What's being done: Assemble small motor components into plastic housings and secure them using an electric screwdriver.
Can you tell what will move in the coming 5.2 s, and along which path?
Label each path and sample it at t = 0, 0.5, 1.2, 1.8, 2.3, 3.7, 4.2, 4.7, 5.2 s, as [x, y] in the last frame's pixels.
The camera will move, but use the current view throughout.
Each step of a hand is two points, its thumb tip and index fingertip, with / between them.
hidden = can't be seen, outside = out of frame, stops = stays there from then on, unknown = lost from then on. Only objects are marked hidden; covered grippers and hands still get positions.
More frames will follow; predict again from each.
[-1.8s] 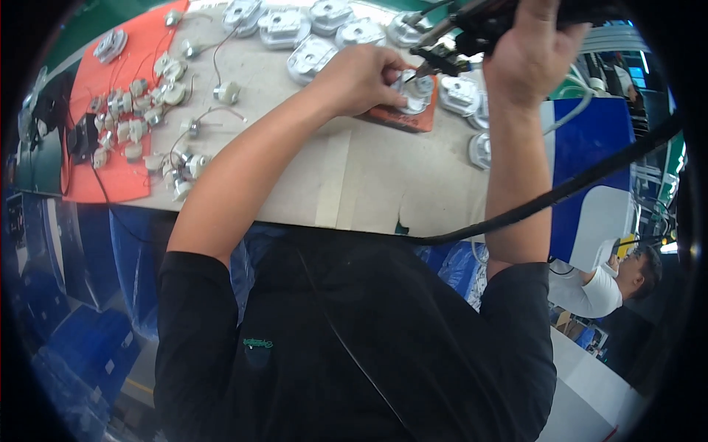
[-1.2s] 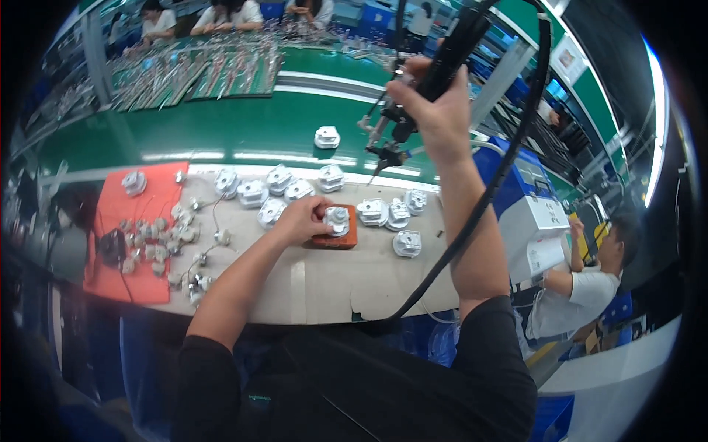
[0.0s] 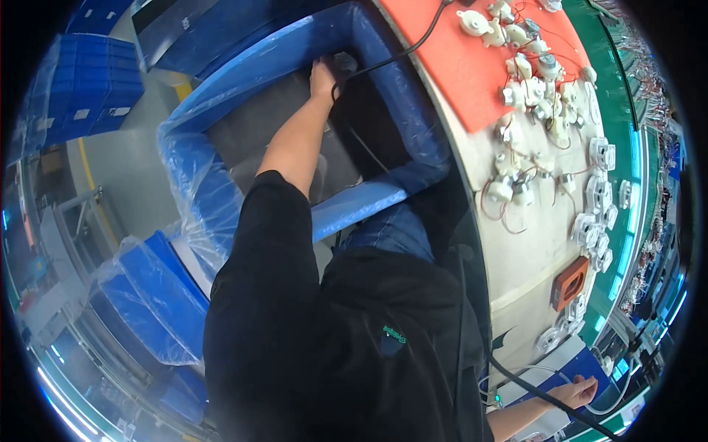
white plastic housing: [626, 194] [626, 194] [626, 194] [646, 172] [584, 268] [581, 289] stops
small motor with wires: [566, 185] [566, 185] [566, 185] [566, 185] [566, 185] [566, 185] [570, 180] [619, 182] [590, 287]
left hand: [345, 70]/[333, 60] [352, 55]/[338, 60] [622, 102]/[648, 86] [640, 183]/[653, 160] [573, 284]/[590, 255] [603, 177]/[613, 156] [573, 174]/[586, 160] [603, 179]/[621, 166] [587, 280]/[594, 274]
right hand: [594, 380]/[594, 380] [582, 377]/[584, 378] [584, 329]/[590, 325] [571, 337]/[580, 333] [571, 325]/[580, 319] [587, 319]/[592, 314] [575, 328]/[583, 323] [572, 329]/[581, 323] [572, 294]/[592, 287]

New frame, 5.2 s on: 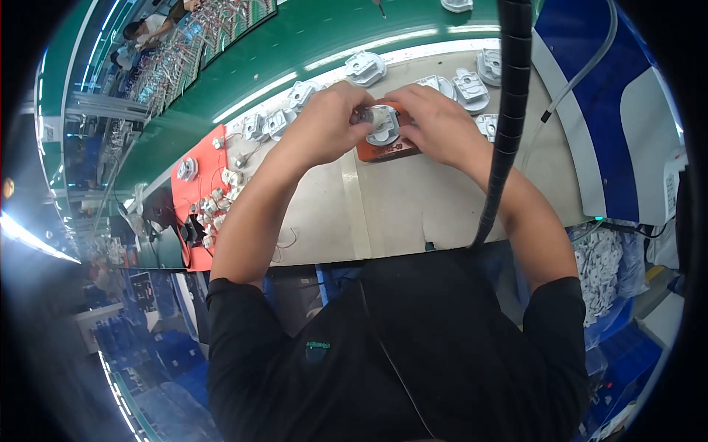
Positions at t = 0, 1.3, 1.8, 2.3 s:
black electric screwdriver: outside outside outside [360, 39]
left hand: [367, 124]/[369, 104] [383, 125]/[380, 109] [391, 121]/[387, 104] [388, 122]/[385, 103]
right hand: [406, 127]/[390, 99] [375, 25]/outside unknown

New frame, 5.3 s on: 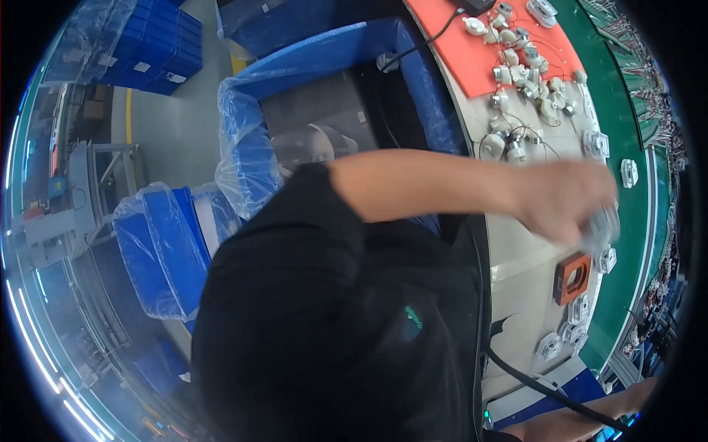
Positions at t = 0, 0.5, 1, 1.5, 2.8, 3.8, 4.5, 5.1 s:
white plastic housing: [598, 228] [363, 86] hidden hidden hidden hidden hidden hidden
small motor with wires: [569, 109] [569, 109] [569, 109] [569, 109] [569, 109] [644, 267] [606, 298] [587, 274]
left hand: [573, 228]/[598, 205] [366, 89]/[362, 90] [347, 64]/[332, 58] [603, 101]/[632, 101] [566, 291]/[582, 254] [625, 246]/[631, 232] [585, 288]/[602, 267] [569, 264]/[581, 256]

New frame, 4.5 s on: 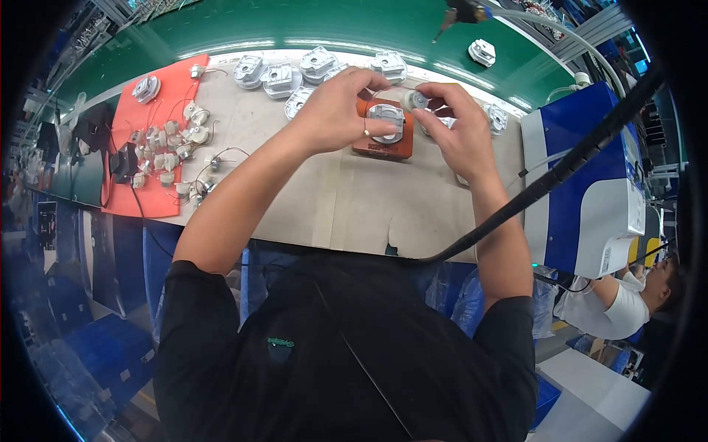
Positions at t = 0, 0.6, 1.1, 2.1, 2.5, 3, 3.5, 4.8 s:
black electric screwdriver: [465, 11] [465, 11] [465, 11] [478, 57] [469, 57] [523, 45] [448, 38] hidden
white plastic housing: [385, 123] [385, 123] [385, 123] [385, 123] [385, 123] [385, 123] [385, 123] [139, 225]
small motor with wires: [414, 101] [388, 117] [387, 119] [392, 116] [392, 115] [392, 117] [393, 118] [125, 251]
left hand: [397, 129]/[388, 90] [380, 132]/[382, 108] [374, 134]/[378, 111] [373, 130]/[379, 108] [374, 130]/[380, 106] [378, 130]/[382, 109] [378, 133]/[384, 106] [152, 240]/[134, 233]
right hand: [416, 111]/[421, 91] [402, 124]/[397, 105] [409, 97]/[418, 61] outside outside unknown

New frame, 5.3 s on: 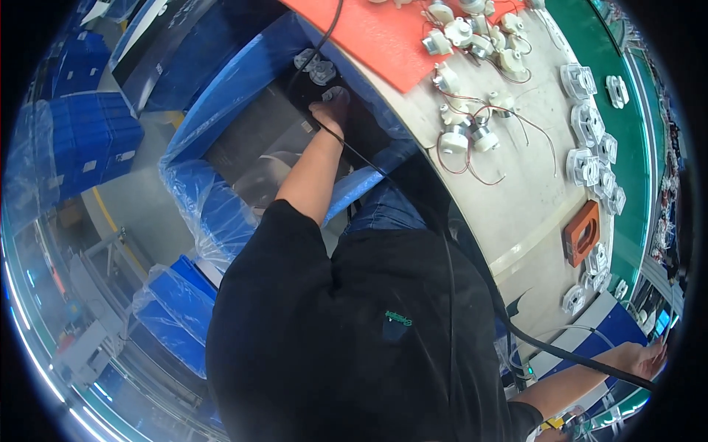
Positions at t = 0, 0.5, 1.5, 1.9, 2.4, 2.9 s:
white plastic housing: [617, 91] [617, 91] [619, 131] [608, 156] [593, 186] [576, 212]
left hand: [340, 93]/[324, 103] [242, 91]/[246, 92] [623, 151]/[627, 117] [583, 228]/[590, 195] [583, 244]/[590, 210] [525, 4]/outside

